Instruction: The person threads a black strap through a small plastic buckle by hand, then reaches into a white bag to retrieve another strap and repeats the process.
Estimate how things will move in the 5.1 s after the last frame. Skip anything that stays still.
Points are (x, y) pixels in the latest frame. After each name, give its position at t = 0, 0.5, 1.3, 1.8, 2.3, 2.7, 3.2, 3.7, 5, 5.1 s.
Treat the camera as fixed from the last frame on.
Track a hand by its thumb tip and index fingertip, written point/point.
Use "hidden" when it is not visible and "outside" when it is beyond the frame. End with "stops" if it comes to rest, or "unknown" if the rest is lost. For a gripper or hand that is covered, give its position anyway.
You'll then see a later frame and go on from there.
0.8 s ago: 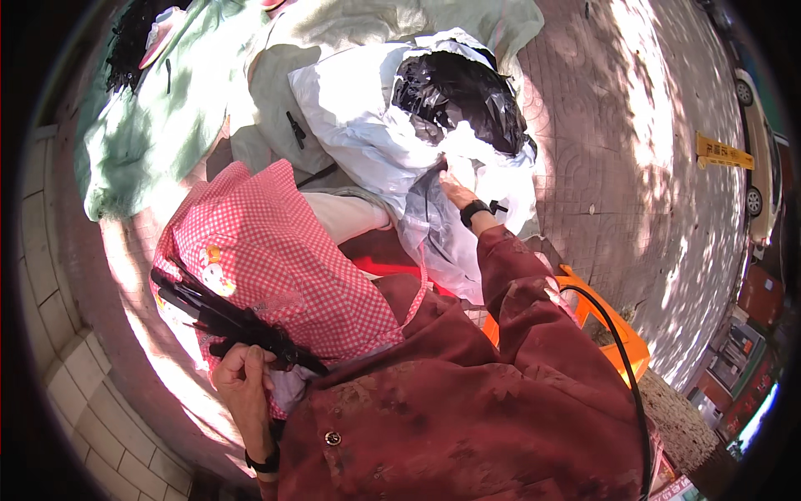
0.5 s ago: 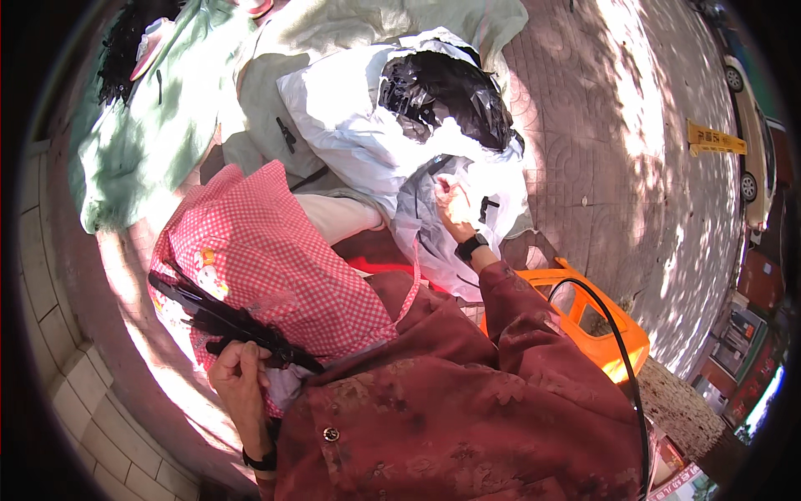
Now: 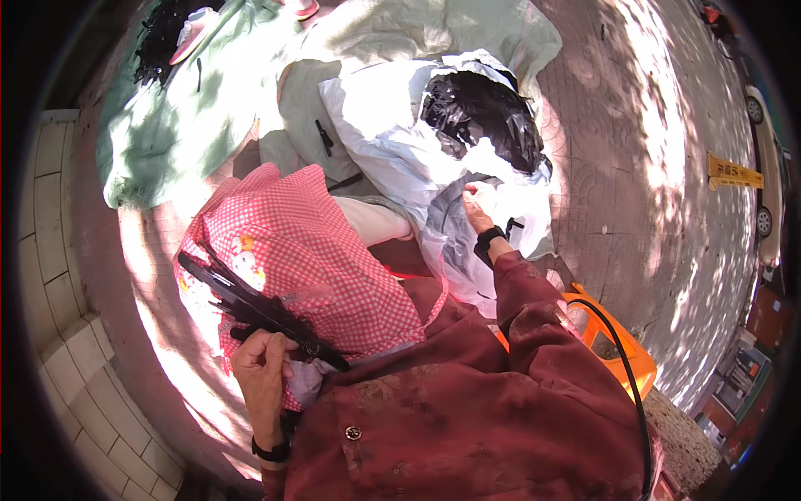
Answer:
black strap with plastic buckle: (324, 138) (324, 138) (324, 138) (324, 138) (319, 134) (308, 128) (170, 361) (224, 466) (201, 427) (200, 424)
black strap: (344, 183) (344, 183) (344, 183) (341, 182) (329, 127) (321, 130) (189, 345) (226, 440) hidden hidden
short black strap piece: (476, 179) (491, 219) hidden hidden hidden hidden hidden hidden hidden hidden
left hand: (278, 334)/(290, 348) (277, 330)/(288, 345) (262, 344)/(276, 356) (231, 351)/(246, 364) (230, 348)/(248, 367) (236, 347)/(253, 358) (224, 352)/(225, 332) (224, 409)/(225, 395) (236, 387)/(236, 369) (239, 387)/(242, 372)
right hand: (466, 191)/(467, 186) (495, 229)/(505, 214) (521, 216)/(522, 204) (355, 185)/(348, 182) (327, 156)/(334, 145) (316, 149)/(323, 155) (259, 338)/(251, 329) (268, 419)/(277, 407) (247, 383)/(230, 370) (248, 383)/(230, 371)

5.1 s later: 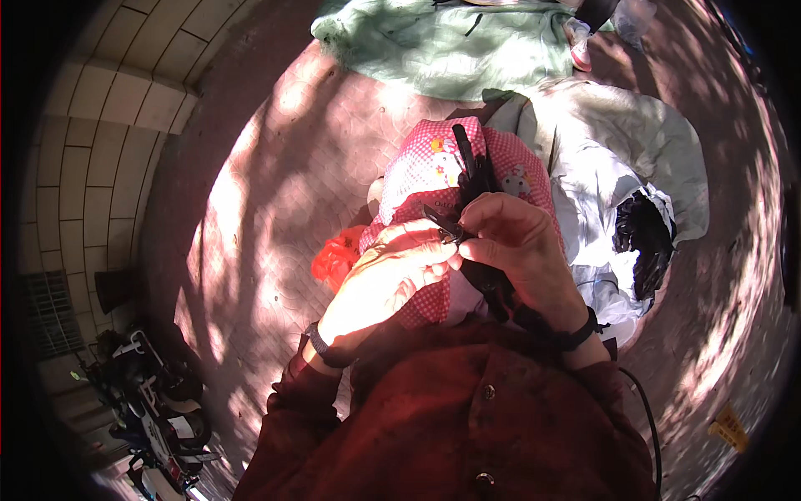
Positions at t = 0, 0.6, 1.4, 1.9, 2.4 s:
black strap with plastic buckle: (451, 230) (473, 221) (481, 210) (484, 221) (491, 222)
left hand: (431, 247)/(445, 239) (441, 233)/(448, 227) (461, 227)/(465, 216) (449, 235)/(458, 212) (453, 240)/(463, 215)
right hand: (468, 250)/(466, 227) (477, 223)/(467, 210) (472, 211)/(484, 230) (488, 206)/(481, 213) (489, 209)/(483, 219)

